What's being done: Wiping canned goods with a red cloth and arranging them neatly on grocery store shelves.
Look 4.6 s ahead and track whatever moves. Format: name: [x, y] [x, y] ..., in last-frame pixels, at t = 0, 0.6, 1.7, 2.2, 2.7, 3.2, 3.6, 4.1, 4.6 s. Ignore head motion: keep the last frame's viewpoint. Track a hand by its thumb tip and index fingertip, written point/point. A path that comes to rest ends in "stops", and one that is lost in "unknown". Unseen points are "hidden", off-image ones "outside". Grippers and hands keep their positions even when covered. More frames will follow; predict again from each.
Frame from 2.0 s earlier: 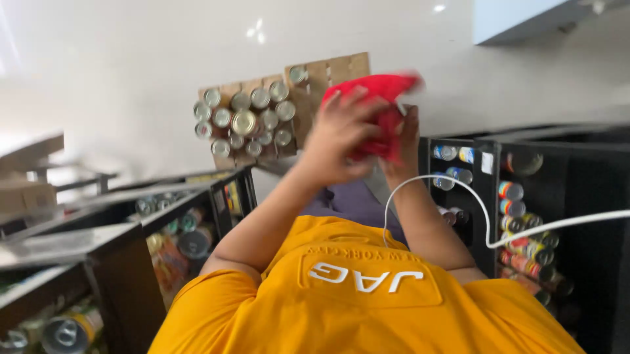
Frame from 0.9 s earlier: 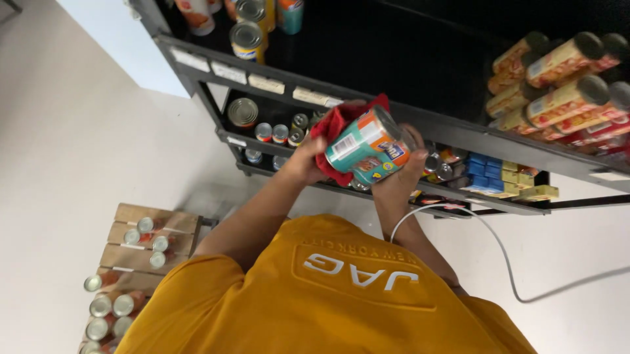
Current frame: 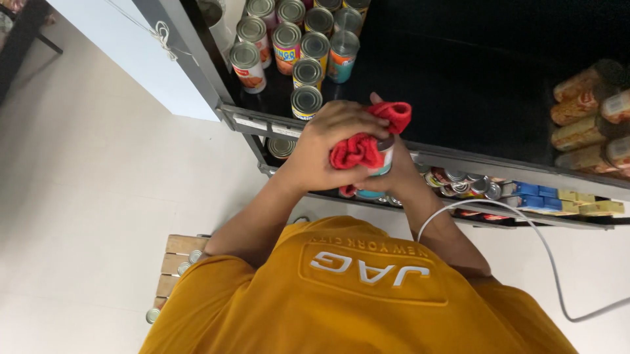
red cloth: [366, 143] [334, 81] [258, 106] [262, 108] [260, 106] [264, 102] [288, 104] [295, 103] [357, 66]
teal twin pack of cans: [376, 167] [373, 160] [350, 85] [352, 75] [335, 91] stops
teal twin pack of cans: [345, 44] [345, 44] [345, 44] [345, 44] [345, 44] [345, 44] [350, 32] [359, 40] [445, 104]
left hand: [377, 170]/[384, 134] [340, 92]/[346, 60] [251, 103]/[260, 85] [257, 107]/[265, 90] [256, 102]/[263, 85] [270, 110]/[275, 88] [291, 111]/[297, 90] [298, 109]/[305, 88] [369, 92]/[359, 30]
right hand: [349, 192]/[363, 119] [345, 196]/[389, 109] [332, 115]/[356, 51] [334, 109]/[357, 45] [321, 113]/[327, 62] [331, 54]/outside [330, 54]/[358, 2] [345, 61]/[361, 44] [435, 119]/[468, 99]

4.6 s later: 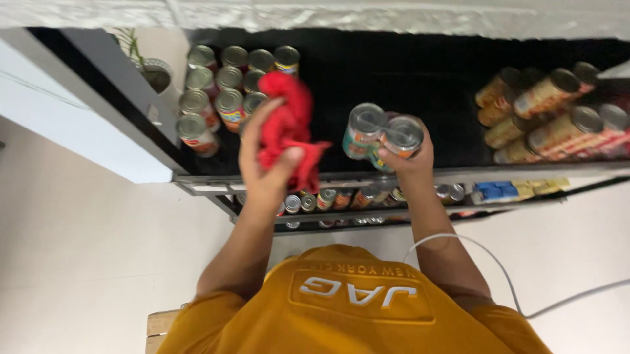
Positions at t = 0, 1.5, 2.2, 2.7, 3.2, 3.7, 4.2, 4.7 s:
red cloth: [287, 133] [487, 211] [277, 214] [249, 200] [263, 190] [285, 207] [261, 205] [258, 205]
teal twin pack of cans: [382, 138] [527, 243] [366, 107] [309, 98] [282, 96] stops
left hand: [304, 153]/[282, 103] [463, 211]/[480, 207] [249, 210]/[260, 193] [231, 194]/[229, 183] [255, 179]/[250, 175] [293, 213]/[286, 191] [261, 206]/[247, 175] [262, 199]/[229, 143]
right hand: [377, 153]/[400, 130] [558, 274]/[554, 215] [377, 107]/[383, 93] [292, 113]/[307, 101] [279, 102]/[286, 103] [279, 114]/[284, 107] [269, 182]/[280, 123] [281, 181]/[300, 160]

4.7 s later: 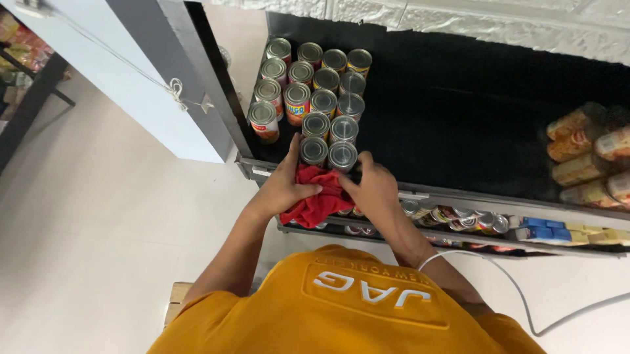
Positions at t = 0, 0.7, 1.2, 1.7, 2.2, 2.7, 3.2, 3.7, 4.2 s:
red cloth: [318, 197] [320, 196] [295, 297] outside outside outside outside outside outside
left hand: [324, 191]/[299, 133] [320, 194]/[296, 146] [286, 319]/[260, 302] outside outside outside outside outside outside
right hand: [337, 178]/[358, 161] [332, 198]/[343, 176] [325, 278]/[315, 230] outside/[251, 346] outside outside outside outside outside

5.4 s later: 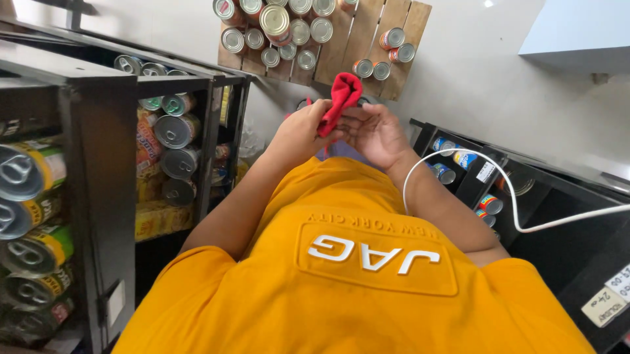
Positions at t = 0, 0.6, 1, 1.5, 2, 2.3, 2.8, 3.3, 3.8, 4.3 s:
red cloth: [340, 102] [342, 94] [339, 86] [341, 84] [354, 83] [398, 107] [423, 128] [556, 178] [510, 200] [528, 338]
orange-labelled can: [363, 69] [363, 69] [363, 69] [359, 64] [345, 54] [392, 46] [487, 100] [479, 227] [483, 231] outside
orange-labelled can: [381, 71] [381, 71] [381, 71] [375, 66] [388, 51] [431, 84] [497, 160] [544, 243] [431, 255] outside
left hand: [340, 139]/[331, 109] [349, 117]/[345, 104] [325, 95]/[316, 87] [355, 74]/[354, 45] [362, 56]/[343, 37] [426, 77]/[407, 15] [355, 126]/[357, 136] [518, 197]/[484, 171] [546, 207]/[534, 200] [516, 328]/[504, 326]
right hand: [367, 99]/[344, 107] [352, 106]/[341, 105] [360, 68]/[348, 72] [374, 76]/[375, 48] [380, 54]/[373, 30] [441, 126]/[409, 84] [486, 220]/[473, 168] [527, 309]/[510, 249] [399, 279]/[441, 256] outside

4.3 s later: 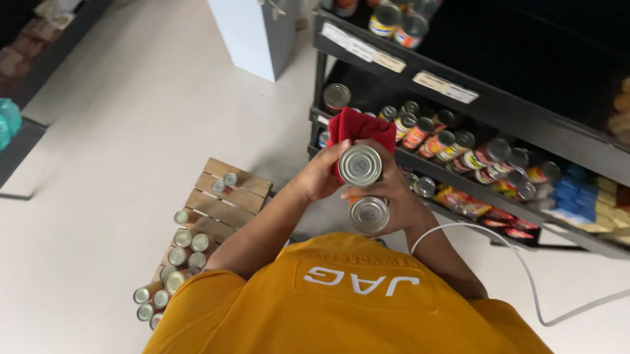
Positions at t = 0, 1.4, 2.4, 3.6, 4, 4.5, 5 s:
red cloth: [360, 131] [413, 5] [500, 75] [463, 70] [362, 52] [342, 57] [327, 83]
orange-labelled can: [359, 166] [484, 22] [461, 21] [461, 21] [461, 21] outside outside
orange-labelled can: [368, 213] [513, 78] [483, 125] [516, 55] [487, 22] [453, 3] outside
left hand: [343, 144]/[359, 146] [473, 35]/[478, 6] [520, 91]/[546, 97] [480, 66]/[468, 79] [359, 32]/[359, 33] [331, 41]/[339, 42] [312, 75]/[316, 74]
right hand: [352, 236]/[342, 192] [489, 101]/[499, 75] [456, 125]/[481, 99] [455, 98]/[481, 69] [452, 63]/[482, 37] [435, 37]/[455, 17] [427, 32]/[442, 0]

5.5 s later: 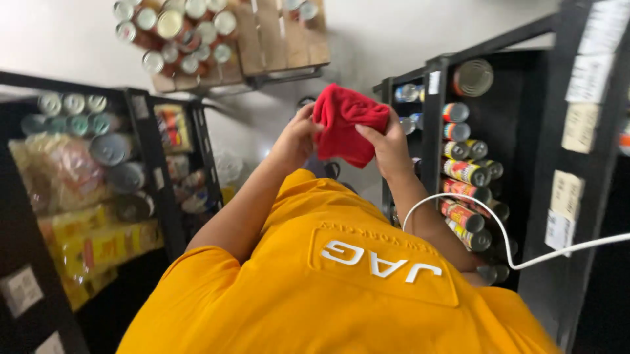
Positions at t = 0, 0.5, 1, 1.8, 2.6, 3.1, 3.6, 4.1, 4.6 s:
red cloth: [348, 125] [262, 45] [260, 8] outside [627, 285] [582, 269] [559, 226] [539, 171] [573, 154]
orange-labelled can: [293, 6] [293, 6] outside outside [417, 124] [473, 232] [548, 237] [553, 230] [556, 198]
orange-labelled can: [308, 13] [308, 13] [301, 7] [366, 16] [446, 240] [468, 293] [496, 246] [503, 237] [518, 233]
left hand: [323, 125]/[323, 104] [249, 37]/[257, 21] outside outside [547, 296]/[613, 289] [584, 270]/[588, 308] [616, 229]/[578, 231] [575, 197]/[558, 180] [581, 201]/outside
right hand: [353, 127]/[368, 107] [297, 20]/[293, 27] [300, 17]/outside [347, 36]/outside [425, 230]/[475, 226] [457, 331]/[508, 263] [470, 234]/[538, 219] [479, 223]/[534, 213] [482, 233]/[519, 201]

